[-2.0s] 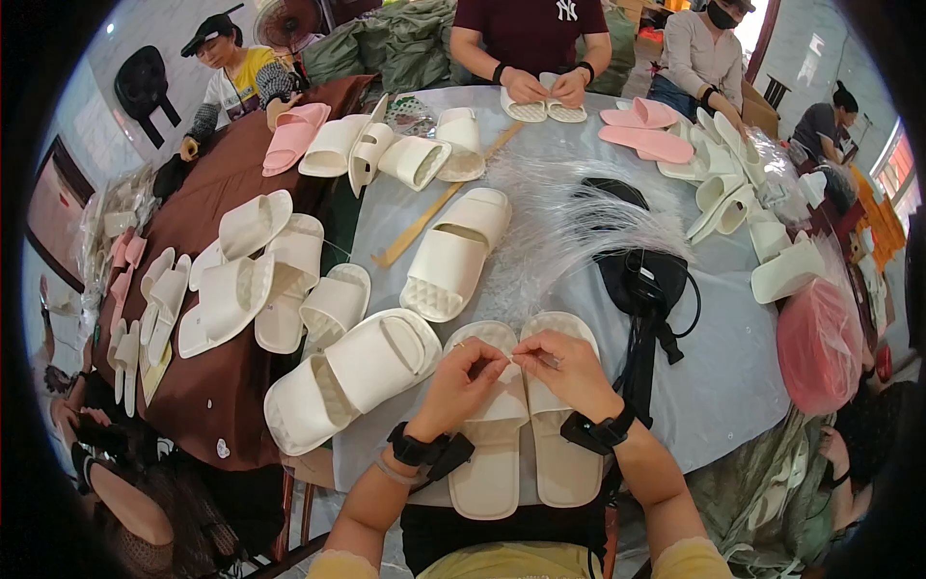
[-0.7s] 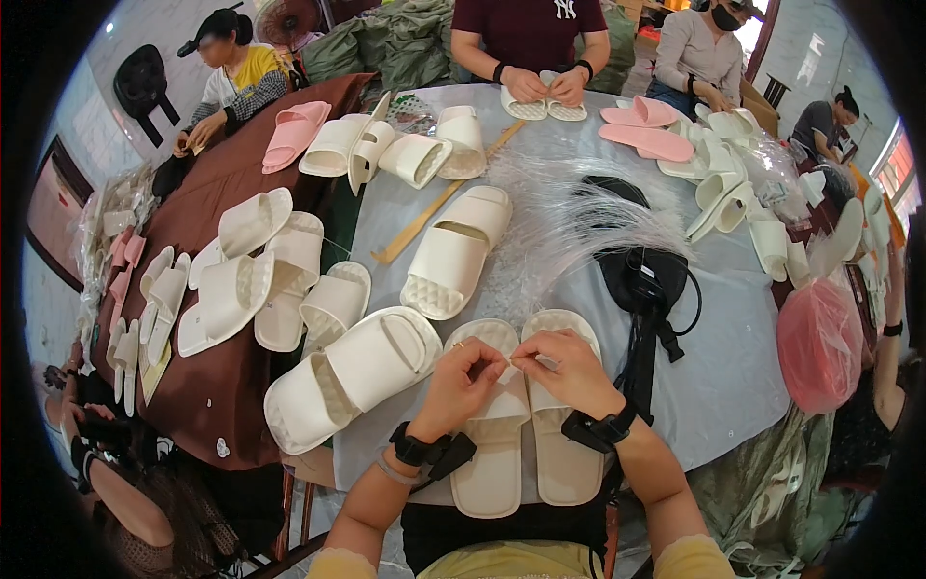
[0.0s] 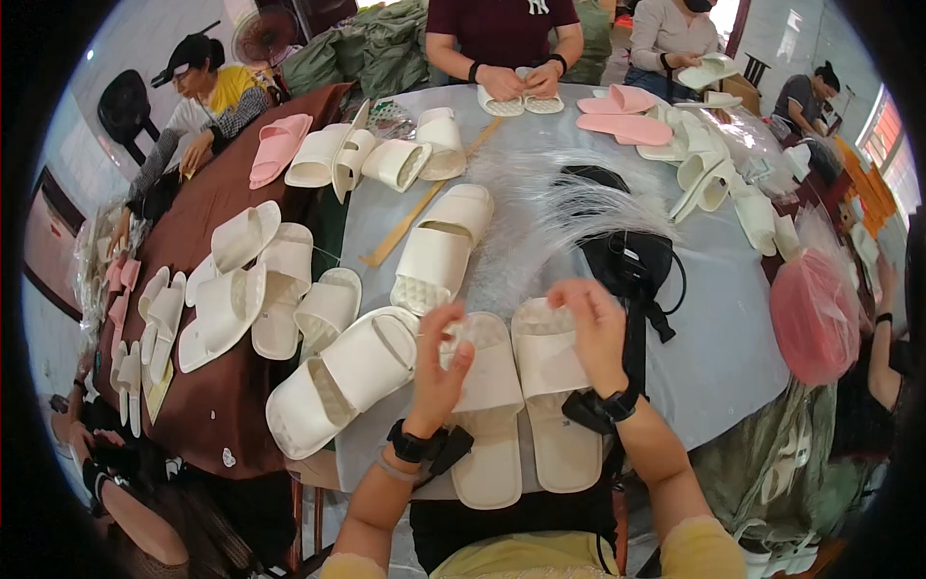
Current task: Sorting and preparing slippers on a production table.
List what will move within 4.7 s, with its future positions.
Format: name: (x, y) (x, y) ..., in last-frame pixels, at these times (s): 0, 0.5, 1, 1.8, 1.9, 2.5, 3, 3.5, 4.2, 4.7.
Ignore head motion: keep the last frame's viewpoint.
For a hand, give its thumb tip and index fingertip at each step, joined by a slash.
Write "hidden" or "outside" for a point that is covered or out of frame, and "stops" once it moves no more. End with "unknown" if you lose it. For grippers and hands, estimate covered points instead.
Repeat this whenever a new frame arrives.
cream slipper: (483, 413) (483, 413) (570, 444) hidden hidden hidden hidden hidden hidden hidden
cream slipper: (556, 397) (569, 410) (669, 421) hidden hidden hidden hidden hidden hidden hidden
cream slipper, left foot: (368, 362) (368, 362) (373, 343) (437, 378) (509, 415) (700, 355) (530, 449) (416, 445) (459, 445) (454, 449)
cream slipper, right foot: (308, 410) (308, 410) (313, 384) (351, 418) (403, 447) (490, 418) (479, 381) (507, 407) (535, 436) (535, 436)
left hand: (470, 340)/(463, 320) (344, 351)/(296, 344) (346, 376)/(285, 361) (364, 454)/(298, 422) (419, 464)/(352, 427) (474, 436)/(461, 383) (485, 498)/(464, 456) (395, 474)/(378, 451) (439, 487)/(406, 454) (473, 506)/(456, 479)
right hand: (560, 297)/(552, 296) (545, 381)/(538, 327) (666, 332)/(691, 246) (650, 424)/(650, 349) (601, 432)/(587, 378) (797, 371)/(781, 358) (566, 364)/(557, 362) (540, 395)/(527, 345) (578, 411)/(576, 376) (506, 312)/(502, 302)

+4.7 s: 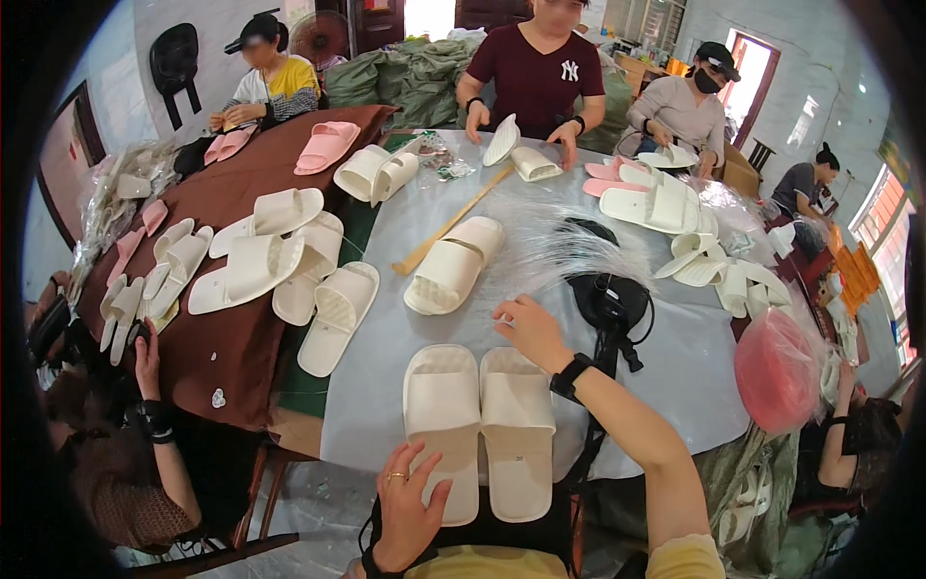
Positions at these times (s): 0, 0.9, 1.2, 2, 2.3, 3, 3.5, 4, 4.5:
clear plastic tie: hidden hidden (472, 319) hidden hidden hidden (416, 536) (483, 495) (442, 438)
left hand: (448, 486)/(438, 457) (438, 356)/(437, 333) (467, 324)/(464, 321) (327, 445)/(327, 447) (267, 518)/(274, 520) (472, 575)/(476, 568) (326, 481)/(333, 501) (487, 489)/(491, 476) (441, 456)/(437, 451)
right hand: (500, 327)/(499, 319) (483, 326)/(482, 320) (482, 323)/(482, 318) (492, 316)/(489, 312) (501, 313)/(495, 307) (627, 404)/(598, 400) (519, 529)/(494, 534) (507, 515)/(483, 533) (528, 472)/(528, 421)

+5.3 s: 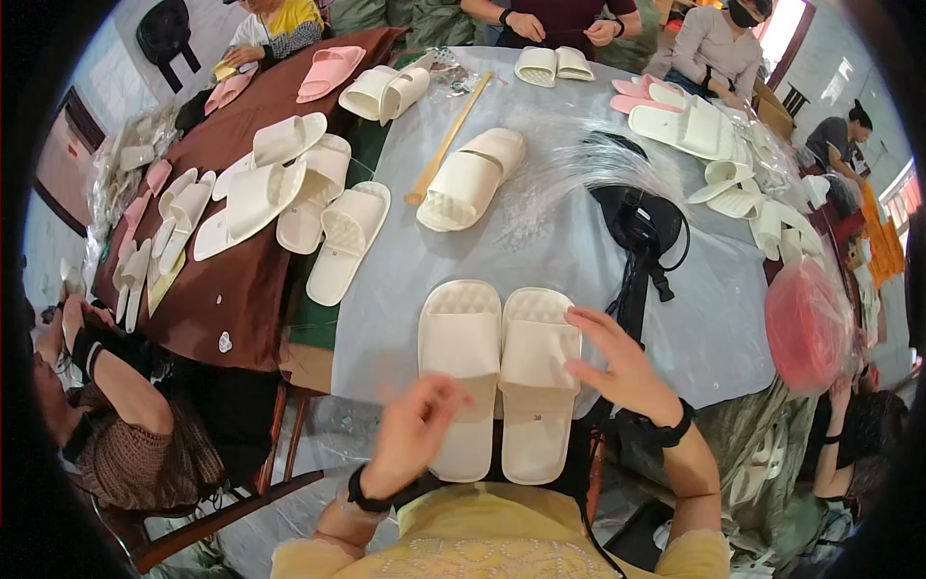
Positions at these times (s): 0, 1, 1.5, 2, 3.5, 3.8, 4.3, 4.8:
clear plastic tie: (469, 397) (536, 389) (574, 272) (478, 293) (459, 316) (469, 285) (507, 277) (506, 282)
left hand: (463, 398)/(465, 395) (538, 387)/(544, 384) (498, 422)/(504, 405) (463, 384)/(476, 375) (469, 357)/(478, 358) (471, 373)/(478, 362) (501, 287)/(500, 276) (493, 268)/(504, 260)
right hand: (565, 375)/(573, 315) (532, 320)/(524, 319) (588, 251)/(580, 247) (481, 285)/(479, 294) (463, 323)/(460, 323) (473, 287)/(470, 284) (519, 272)/(515, 261) (525, 277)/(509, 287)

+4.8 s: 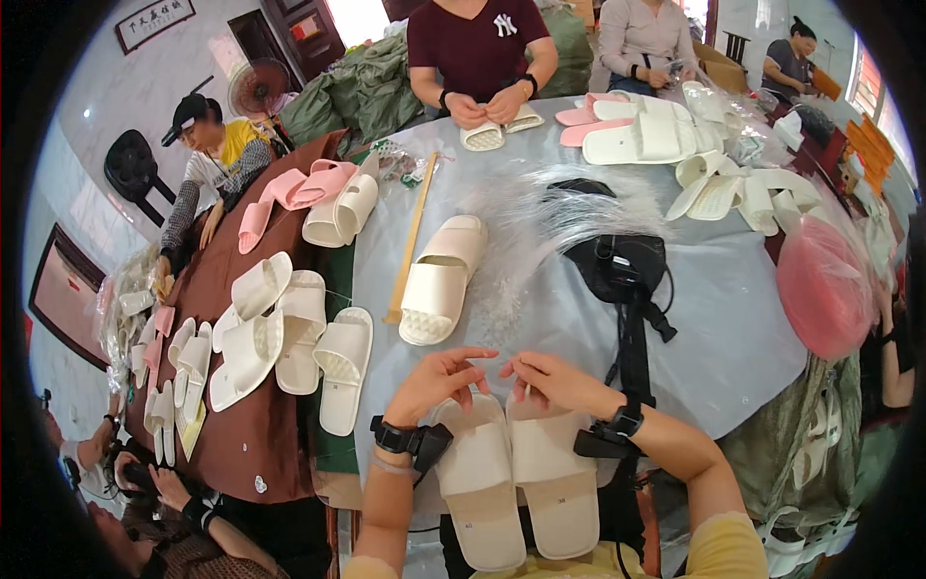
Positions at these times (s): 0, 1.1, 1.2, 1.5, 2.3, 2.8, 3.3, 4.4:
clear plastic tie: (499, 376) (504, 403) stops
left hand: (480, 370)/(492, 356) (488, 402)/(493, 391) (488, 401)/(492, 391) (489, 401)/(490, 392) (493, 409)/(495, 399) stops
right hand: (517, 367)/(506, 378) (522, 398)/(511, 398) (521, 395)/(510, 395) (518, 397)/(518, 398) (518, 409)/(517, 407) (517, 410)/(515, 408) (517, 402)/(515, 400) (516, 403)/(513, 401)

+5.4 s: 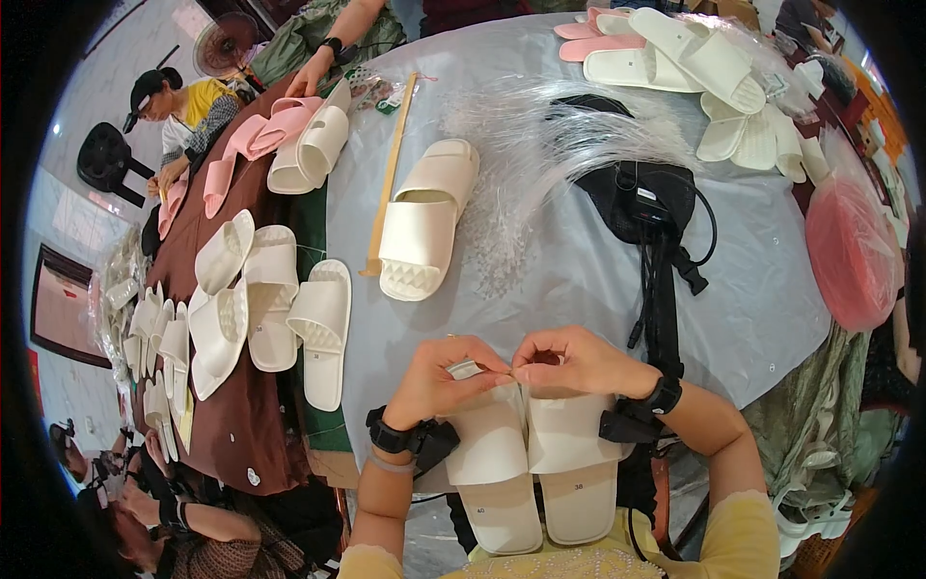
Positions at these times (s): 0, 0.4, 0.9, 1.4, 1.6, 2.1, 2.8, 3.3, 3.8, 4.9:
left hand: (500, 378)/(500, 367) (499, 378)/(499, 367) (493, 379)/(492, 369) (492, 381)/(492, 367) (492, 382)/(491, 363) (492, 391)/(495, 376) (496, 394)/(499, 380) (482, 389)/(487, 370) (485, 391)/(490, 374) (492, 387)/(496, 370)
right hand: (521, 377)/(517, 375) (522, 378)/(514, 373) (521, 377)/(516, 374) (522, 378)/(516, 377) (521, 375)/(515, 377) (521, 382)/(519, 390) (522, 387)/(523, 406) (523, 388)/(521, 388) (521, 385)/(520, 401) (521, 379)/(520, 399)

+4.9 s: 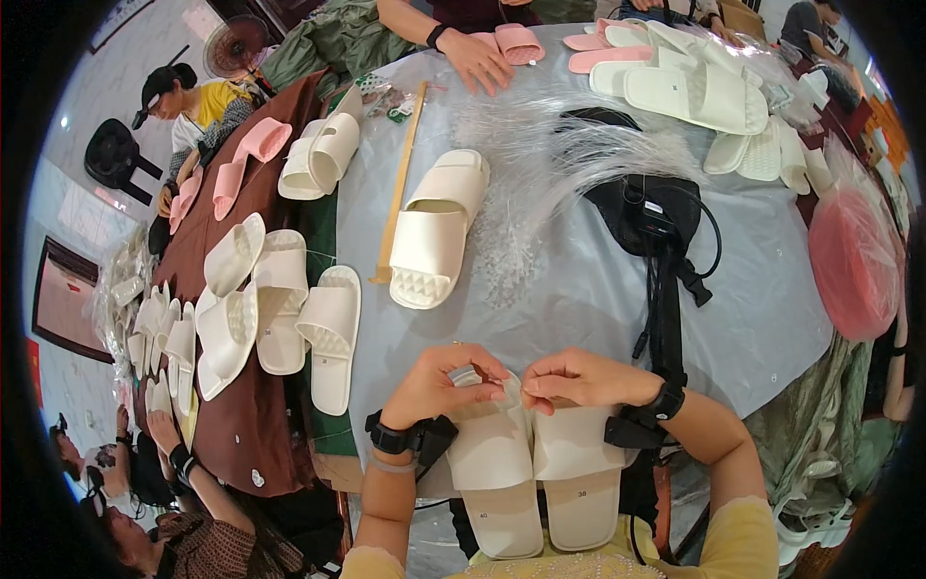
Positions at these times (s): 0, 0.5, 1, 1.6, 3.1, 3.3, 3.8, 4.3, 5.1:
cream slipper, left foot: (495, 469) (495, 469) (495, 469) (495, 469) (496, 465) (486, 451) (765, 258) hidden hidden
cream slipper, right foot: (579, 465) (579, 465) (579, 465) (579, 465) (579, 470) (580, 478) (795, 123) hidden hidden
nested pair of cream slippers: (438, 229) (438, 229) (438, 229) (438, 229) (438, 229) (438, 229) (438, 229) (438, 229) (416, 265)
left hand: (500, 394)/(504, 378) (489, 385)/(489, 368) (490, 391)/(492, 376) (489, 391)/(490, 373) (469, 336)/(465, 330) (468, 336)/(465, 331) (408, 289)/(414, 293) (404, 281)/(403, 277) (370, 285)/(391, 267)
right hand: (528, 387)/(527, 407) (529, 386)/(524, 388) (530, 387)/(530, 382) (530, 389)/(528, 385) (511, 416)/(508, 389) (512, 425)/(516, 405) (869, 234)/(854, 229) (763, 134)/(740, 115) (454, 298)/(431, 219)

